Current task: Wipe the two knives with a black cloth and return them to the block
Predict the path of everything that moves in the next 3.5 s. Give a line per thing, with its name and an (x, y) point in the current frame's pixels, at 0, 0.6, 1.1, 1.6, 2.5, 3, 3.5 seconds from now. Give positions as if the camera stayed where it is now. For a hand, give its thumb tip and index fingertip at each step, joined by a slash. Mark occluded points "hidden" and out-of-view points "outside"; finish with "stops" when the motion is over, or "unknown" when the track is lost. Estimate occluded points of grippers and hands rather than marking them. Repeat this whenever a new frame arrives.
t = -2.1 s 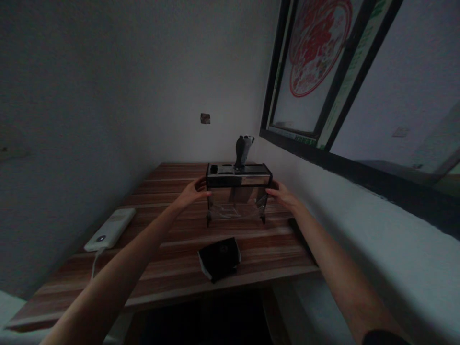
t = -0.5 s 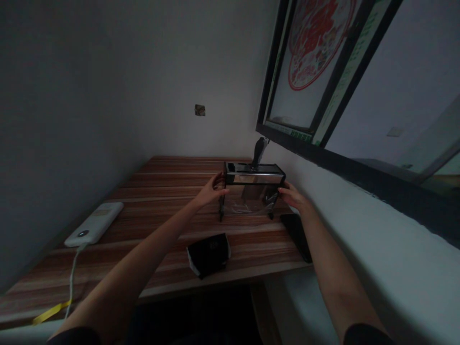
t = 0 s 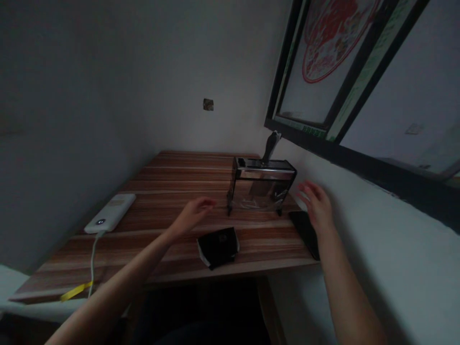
folded black cloth: (218, 246) (222, 247) (232, 246) (267, 237) (264, 234) stops
left hand: (212, 207)/(215, 204) (207, 256)/(213, 243) (219, 256)/(227, 242) (259, 252)/(264, 242) (254, 247)/(261, 233) (209, 193)/(208, 192) (208, 198)/(217, 201)
right hand: (305, 189)/(305, 183) (231, 233)/(232, 229) (240, 232)/(241, 229) (277, 227)/(279, 222) (278, 221)/(278, 216) (210, 199)/(208, 204) (208, 199)/(199, 205)

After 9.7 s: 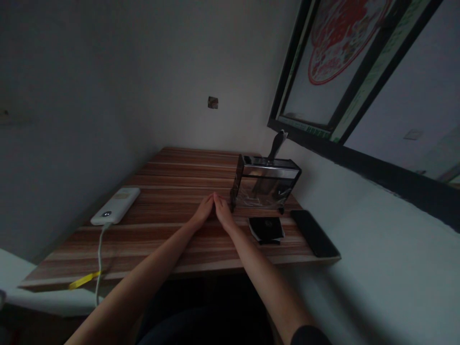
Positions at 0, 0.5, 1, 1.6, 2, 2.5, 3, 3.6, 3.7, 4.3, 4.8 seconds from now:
clear and steel knife block with knives: (265, 182) (265, 182) (265, 182) (265, 182) (265, 182) (266, 184) (265, 184) (265, 183) (265, 183) (254, 178) (216, 174)
left hand: (216, 196)/(223, 199) (216, 195)/(221, 199) (216, 194)/(221, 202) (220, 193)/(222, 197) (235, 180)/(229, 170) (243, 181)/(241, 163) (245, 181)/(245, 165) (244, 181)/(243, 164) (245, 181)/(244, 164) (230, 176)/(231, 158) (189, 171)/(195, 153)
right hand: (214, 192)/(206, 197) (214, 193)/(205, 197) (211, 194)/(204, 200) (265, 211)/(262, 205) (303, 189)/(303, 178) (295, 185)/(288, 171) (293, 185)/(286, 173) (293, 183)/(287, 173) (293, 183)/(287, 173) (282, 177)/(277, 166) (245, 176)/(241, 159)

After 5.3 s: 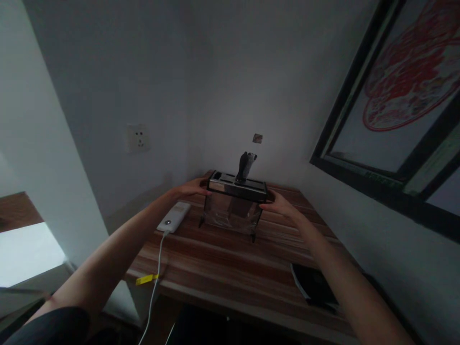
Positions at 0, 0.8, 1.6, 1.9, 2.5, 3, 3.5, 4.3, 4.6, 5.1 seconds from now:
clear and steel knife block with knives: (233, 202) (221, 201) stops
folded black cloth: (315, 287) (315, 287) (315, 287) (315, 287) (315, 287) (314, 287) (264, 262) (208, 245) (206, 244) (210, 245)
left hand: (211, 194)/(219, 182) (198, 194)/(206, 184) (195, 182)/(199, 173) (199, 182)/(201, 178) (295, 265)/(297, 262) (301, 274)/(301, 269) (256, 242)/(255, 239) (199, 234)/(199, 227) (198, 233)/(198, 230) (203, 227)/(202, 228)
right hand: (259, 207)/(258, 189) (244, 204)/(244, 189) (244, 204)/(245, 189) (266, 214)/(266, 203) (324, 273)/(320, 266) (323, 277)/(326, 277) (281, 260)/(276, 246) (223, 246)/(220, 238) (218, 246)/(217, 243) (220, 248)/(222, 239)

